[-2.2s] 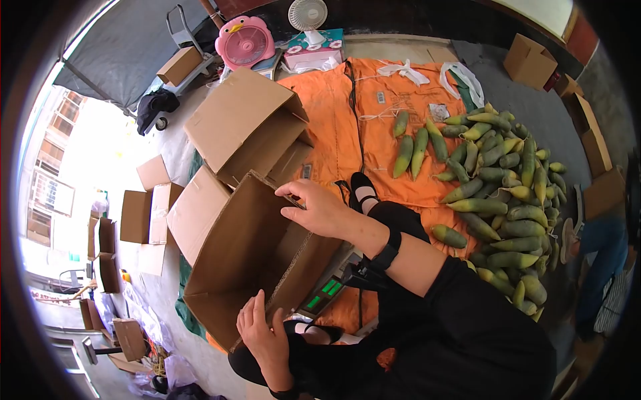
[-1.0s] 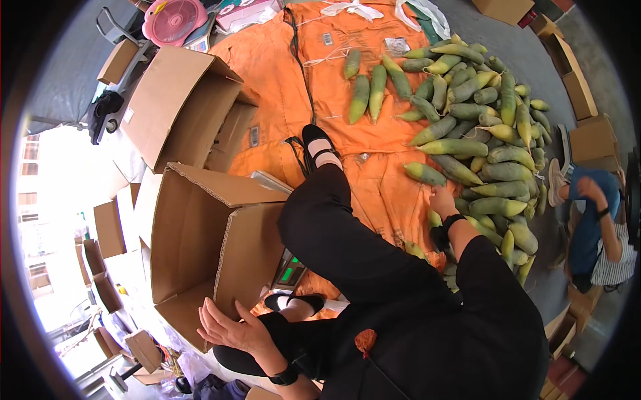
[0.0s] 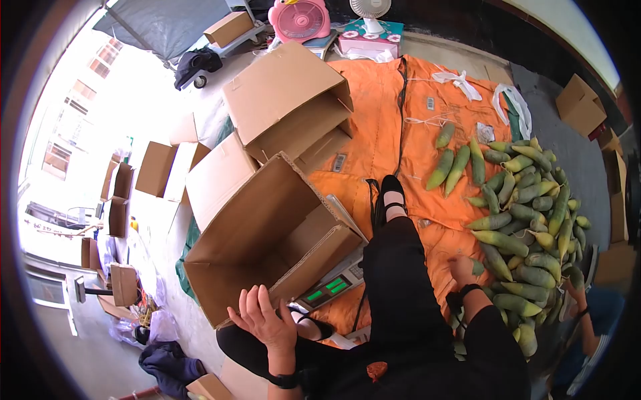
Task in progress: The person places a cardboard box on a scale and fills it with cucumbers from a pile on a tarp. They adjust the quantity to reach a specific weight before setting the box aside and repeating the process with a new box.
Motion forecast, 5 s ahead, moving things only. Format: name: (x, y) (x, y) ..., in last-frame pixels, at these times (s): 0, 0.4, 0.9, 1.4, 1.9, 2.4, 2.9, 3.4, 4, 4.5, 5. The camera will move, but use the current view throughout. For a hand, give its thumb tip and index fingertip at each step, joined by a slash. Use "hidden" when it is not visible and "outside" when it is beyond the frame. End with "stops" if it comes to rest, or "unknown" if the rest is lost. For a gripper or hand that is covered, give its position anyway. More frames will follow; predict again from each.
short plump green radish: (475, 267) (480, 259) (439, 195) (226, 285) (259, 256) hidden hidden hidden hidden (290, 261) (290, 261)
tapered green radish: (459, 313) (459, 313) (459, 313) (459, 313) (459, 313) (459, 313) (459, 313) hidden hidden (456, 249) (158, 334)
left hand: (279, 302)/(260, 287) (280, 306)/(261, 288) (273, 317)/(241, 291) (235, 300)/(201, 262) (250, 275)/(243, 249) (266, 263)/(264, 249) (265, 290)/(261, 264) (275, 306)/(266, 285) (261, 305)/(260, 284) (263, 307)/(256, 287) (250, 311)/(225, 279)
right hand: (452, 260)/(450, 261) (496, 251)/(494, 245) (503, 168)/(504, 155) (242, 254)/(232, 240) (291, 245)/(286, 245) (285, 255)/(291, 250) (342, 221)/(334, 220) (469, 265)/(467, 264) (444, 288)/(441, 288) (468, 246)/(465, 242) (383, 196)/(371, 184)

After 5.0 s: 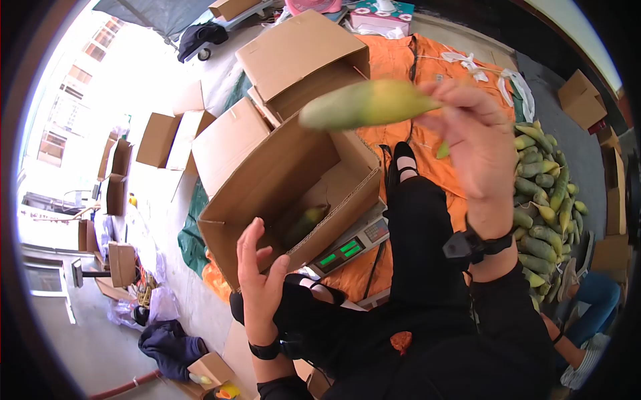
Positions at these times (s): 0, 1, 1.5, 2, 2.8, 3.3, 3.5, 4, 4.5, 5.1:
tapered green radish: (366, 105) (306, 194) hidden hidden hidden hidden hidden hidden hidden hidden
curved green radish: (496, 193) (496, 193) (496, 193) (504, 192) (488, 184) (464, 126) (367, 123) (294, 204) (319, 181) hidden
left hand: (283, 258)/(258, 221) (275, 222)/(273, 195) (277, 231)/(281, 211) (337, 239)/(332, 215) (329, 242)/(322, 206) (317, 237)/(304, 200) (286, 236)/(271, 201) (269, 189)/(280, 192) (301, 183)/(305, 185) (275, 200)/(279, 186)
right hand: (450, 110)/(445, 96) (353, 170)/(352, 166) (452, 155)/(451, 154) (485, 193)/(487, 183) (484, 197)/(490, 188) (495, 114)/(484, 99) (387, 135)/(379, 94) (298, 225)/(291, 189) (418, 126)/(415, 114) (470, 218)/(472, 224)

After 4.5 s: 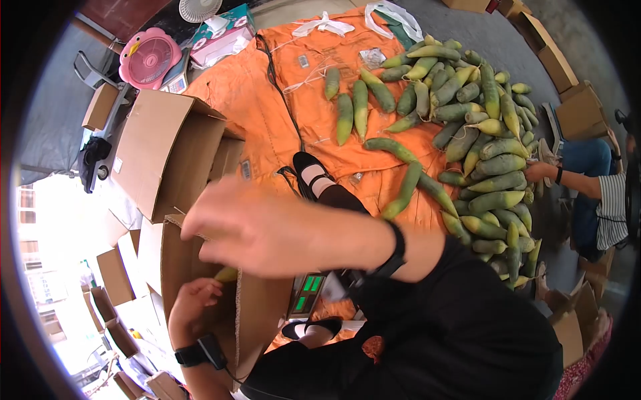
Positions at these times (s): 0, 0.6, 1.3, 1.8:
long green radish: (404, 191) (404, 191) (393, 134) (148, 254)
left hand: (214, 289)/(219, 286) (204, 321)/(200, 303) (209, 346)/(203, 327) (206, 372)/(155, 352)
right hand: (213, 252)/(206, 233) (408, 184)/(415, 186) (383, 142)/(390, 132) (164, 312)/(146, 244)

